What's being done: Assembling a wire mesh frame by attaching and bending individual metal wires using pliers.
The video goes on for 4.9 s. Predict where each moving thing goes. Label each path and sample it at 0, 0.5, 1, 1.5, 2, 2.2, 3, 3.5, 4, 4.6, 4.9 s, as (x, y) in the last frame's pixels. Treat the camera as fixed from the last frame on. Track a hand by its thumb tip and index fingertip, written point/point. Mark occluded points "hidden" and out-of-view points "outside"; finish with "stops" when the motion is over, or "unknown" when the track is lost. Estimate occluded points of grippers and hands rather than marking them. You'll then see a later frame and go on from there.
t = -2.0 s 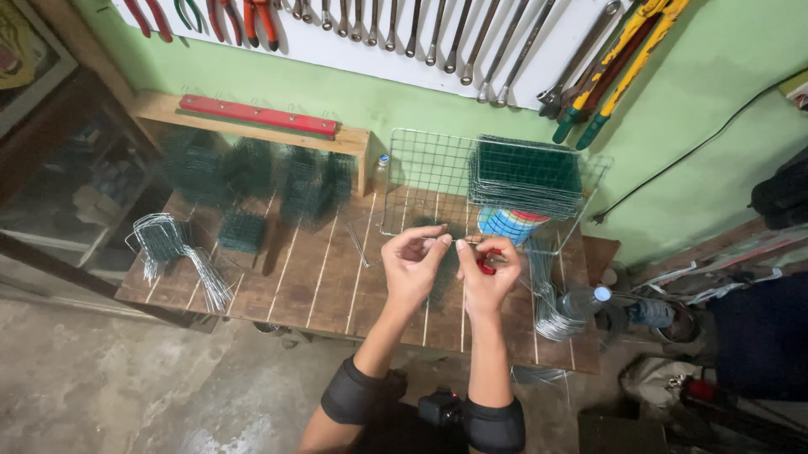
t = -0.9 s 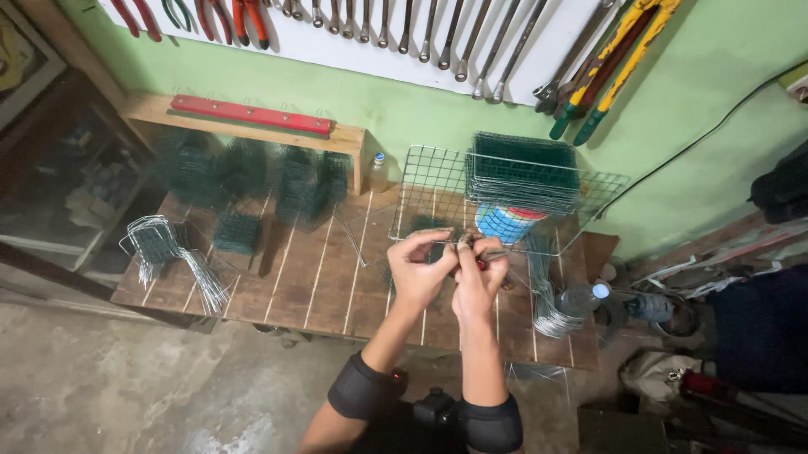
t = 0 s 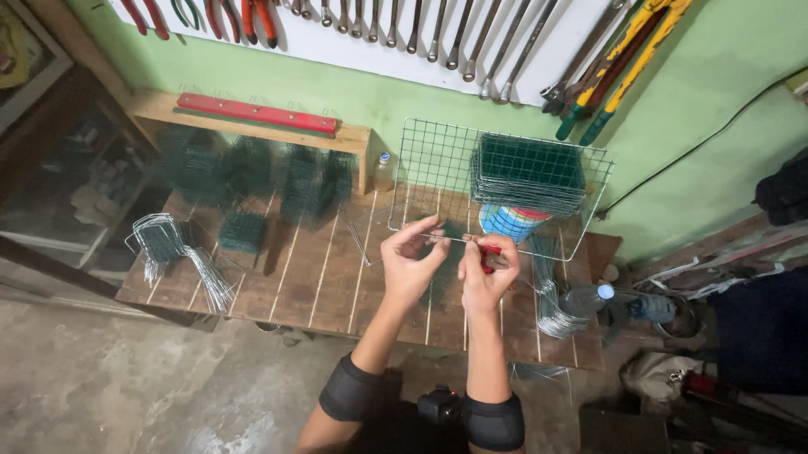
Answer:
wire-framed green mesh panel: (495, 187) (490, 191) (469, 185) (452, 181) (441, 176) (441, 180) (455, 189) (434, 183) (444, 187) (468, 185) (481, 185)
red-handled pliers: (492, 259) (489, 255) (470, 255) (452, 250) (436, 230) (435, 234) (461, 246) (453, 251) (441, 255) (448, 260) (449, 263)
left hand: (446, 242)/(438, 218) (432, 239)/(432, 228) (417, 231)/(416, 219) (397, 230)/(395, 209) (388, 218)/(386, 200) (388, 221)/(385, 204) (388, 237)/(385, 207) (377, 247)/(383, 223) (378, 249)/(385, 220) (391, 244)/(398, 229) (395, 239)/(401, 224)
right hand: (470, 242)/(481, 242) (461, 240)/(478, 245) (445, 237)/(457, 243) (425, 233)/(439, 241) (423, 222)/(437, 204) (421, 224)/(435, 206) (440, 234)/(459, 219) (429, 241)/(456, 216) (410, 246)/(424, 228) (422, 243)/(438, 237) (421, 242)/(437, 239)

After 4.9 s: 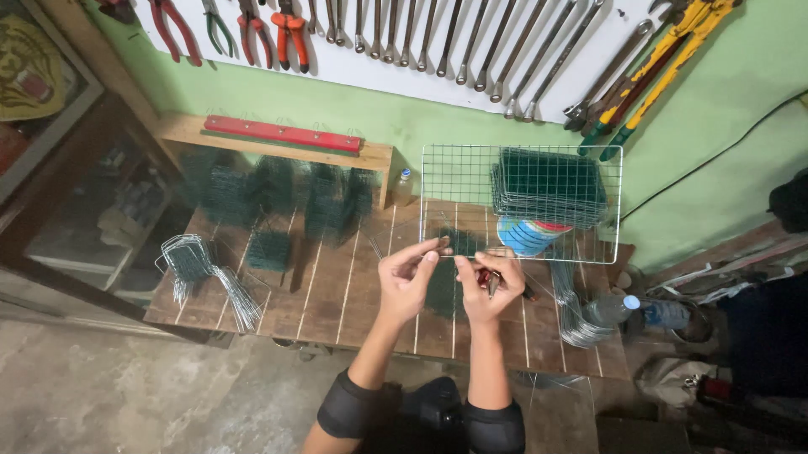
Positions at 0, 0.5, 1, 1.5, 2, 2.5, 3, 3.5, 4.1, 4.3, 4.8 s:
wire-framed green mesh panel: (519, 203) (516, 203) (510, 210) (513, 209) (514, 212) (505, 210) (485, 182) (481, 196) (451, 198) (438, 201) (443, 209)
red-handled pliers: (489, 279) (486, 277) (482, 274) (478, 272) (470, 267) (476, 261) (480, 260) (510, 273) (505, 267) (509, 271) (511, 277)
left hand: (434, 256)/(439, 241) (433, 256)/(437, 245) (432, 259)/(433, 246) (430, 257)/(428, 237) (432, 251)/(423, 226) (425, 247)/(423, 221) (423, 245)/(414, 225) (410, 241)/(401, 220) (389, 234)/(374, 219) (378, 233)/(355, 210) (380, 237)/(361, 211)
right hand: (460, 259)/(477, 256) (458, 261)/(473, 256) (454, 263)/(470, 263) (448, 261)/(467, 259) (445, 260)/(460, 248) (451, 253)/(462, 240) (456, 248)/(468, 243) (508, 245)/(532, 248) (492, 250)/(516, 235) (497, 252)/(504, 244) (498, 261)/(503, 257)

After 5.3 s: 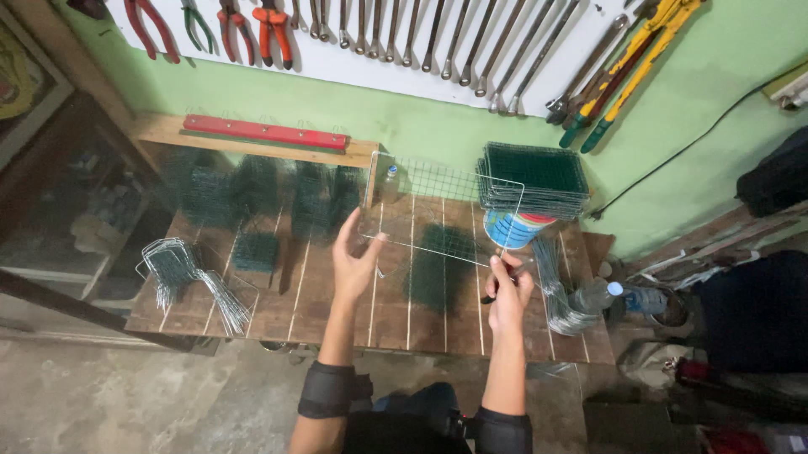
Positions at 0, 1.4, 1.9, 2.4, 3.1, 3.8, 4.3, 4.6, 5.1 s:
wire-framed green mesh panel: (439, 208) (435, 218) (501, 217) (571, 209) (583, 160) (559, 161) stops
red-handled pliers: (508, 277) (513, 278) (551, 288) (607, 262) (605, 200) (600, 204) (572, 221) (476, 254) (450, 280)
left hand: (382, 237)/(358, 209) (376, 217)/(375, 200) (429, 223)/(420, 200) (495, 237)/(475, 203) (516, 196)/(507, 163) (480, 202)/(466, 159) (421, 218)/(408, 186) (413, 239)/(411, 229) (408, 243)/(399, 246)
right hand: (496, 260)/(501, 257) (498, 276)/(504, 277) (529, 287)/(542, 270) (593, 261)/(601, 245) (593, 198)/(599, 188) (585, 201)/(594, 186) (557, 222)/(562, 211) (468, 255)/(468, 248) (443, 283)/(443, 278)

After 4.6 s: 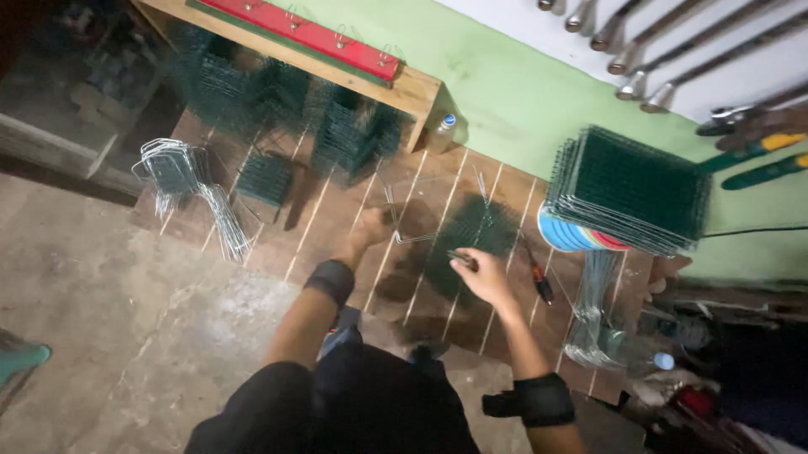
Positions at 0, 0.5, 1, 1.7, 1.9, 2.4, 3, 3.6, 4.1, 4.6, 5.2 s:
red-handled pliers: (465, 261) (430, 282) (435, 280) (434, 281) (448, 275) (506, 269) (529, 282) (542, 275) (516, 243) (507, 253) (513, 271)
rectangular silver wire frame: (432, 204) (424, 217) (420, 224) (414, 210) (401, 175) (341, 136) (304, 123) (312, 131) (422, 183) (438, 177) (458, 182)
green wire mesh sheet: hidden hidden hidden (466, 242) (468, 240) (471, 213) (478, 188) (481, 178) (437, 179) (441, 171) (458, 166)
left hand: (400, 222)/(401, 208) (395, 223)/(385, 225) (397, 214)/(395, 204) (391, 209)/(394, 206) (365, 194)/(370, 177) (308, 163)/(315, 145) (208, 143)/(206, 98) (191, 129)/(192, 100) (324, 119)/(330, 110) (336, 130)/(347, 118) (346, 151)/(356, 134)
right hand: (454, 262)/(458, 251) (420, 285)/(423, 278) (425, 284)/(433, 267) (427, 291)/(431, 256) (440, 282)/(451, 248) (499, 267)/(511, 243) (530, 274)/(550, 241) (543, 267)/(560, 235) (518, 238)/(523, 201) (537, 225)/(530, 196) (524, 246)/(527, 235)

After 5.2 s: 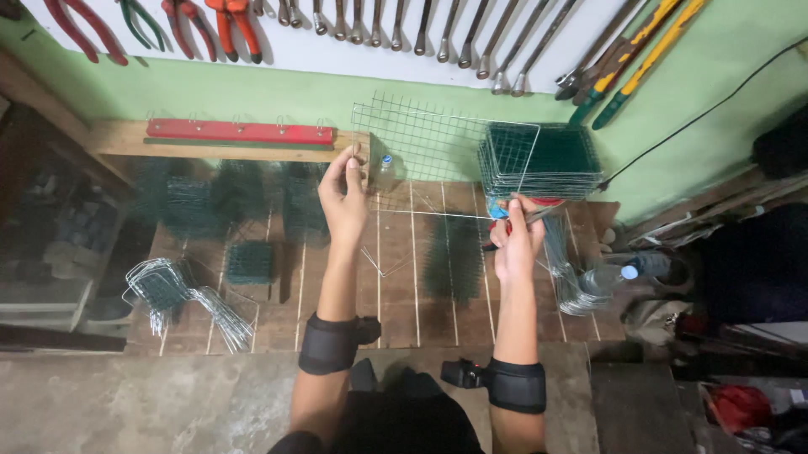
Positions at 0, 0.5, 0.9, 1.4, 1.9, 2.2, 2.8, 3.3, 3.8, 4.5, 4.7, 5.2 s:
red-handled pliers: (513, 227) (556, 240) (567, 248) (567, 248) (547, 239) (547, 237) (547, 239) (544, 243) (539, 243) (538, 238) (537, 246) (530, 259)
rectangular silver wire frame: (448, 166) (483, 181) (509, 185) (503, 181) (483, 170) (477, 169) (476, 170) (464, 173) (459, 173) (450, 174) (451, 175) (457, 175)
green wire mesh sheet: (442, 156) (479, 168) (492, 174) (490, 173) (476, 162) (472, 160) (471, 162) (462, 164) (455, 164) stops
left hand: (353, 161)/(356, 147) (390, 186)/(390, 164) (452, 231)/(428, 170) (434, 223)/(406, 170) (410, 211)/(398, 195) (428, 216)/(424, 192) (445, 217)/(437, 189) (461, 226)/(441, 187) (461, 230)/(442, 192) (456, 227)/(435, 194) (454, 227)/(433, 195) (463, 231)/(439, 195)
right hand: (515, 203)/(515, 195) (560, 221)/(559, 203) (575, 223)/(571, 215) (568, 229)/(574, 207) (550, 218)/(546, 211) (548, 217)/(544, 209) (549, 217)/(546, 209) (540, 220)/(536, 211) (536, 220)/(533, 212) (537, 223)/(541, 202) (507, 244)/(538, 205) (497, 246)/(512, 232)

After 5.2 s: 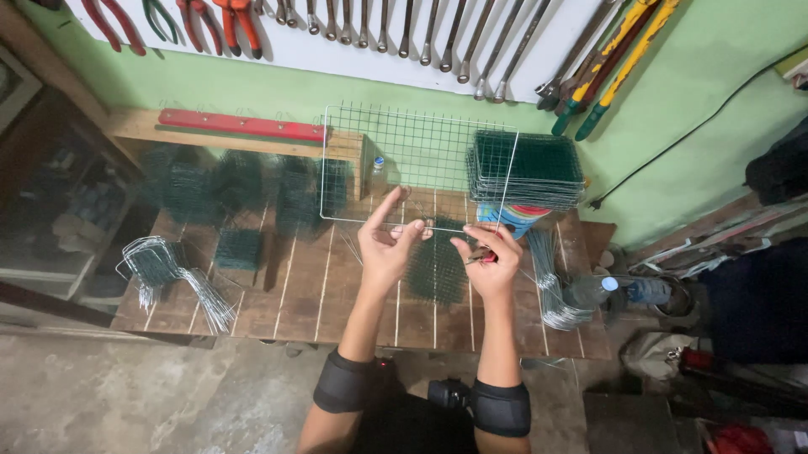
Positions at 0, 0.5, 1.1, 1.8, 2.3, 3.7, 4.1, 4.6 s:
red-handled pliers: (484, 255) (478, 256) (485, 253) (481, 239) (490, 242) (490, 256) (511, 250) (511, 251)
rectangular silver wire frame: (417, 169) (418, 169) (424, 168) (417, 169) (421, 172) (436, 168) stops
green wire mesh sheet: (420, 165) (421, 165) (426, 163) (421, 161) (427, 163) (440, 162) stops
left hand: (419, 223)/(400, 187) (419, 223)/(400, 188) (424, 226)/(403, 188) (423, 224)/(403, 189) (427, 226)/(407, 193) (440, 228)/(415, 185) stops
right hand: (453, 241)/(466, 227) (457, 237)/(467, 229) (463, 239)/(467, 234) (467, 232)/(477, 218) (473, 228)/(478, 218) (478, 234)/(485, 231) (485, 237)/(532, 227) (511, 229)/(526, 218)

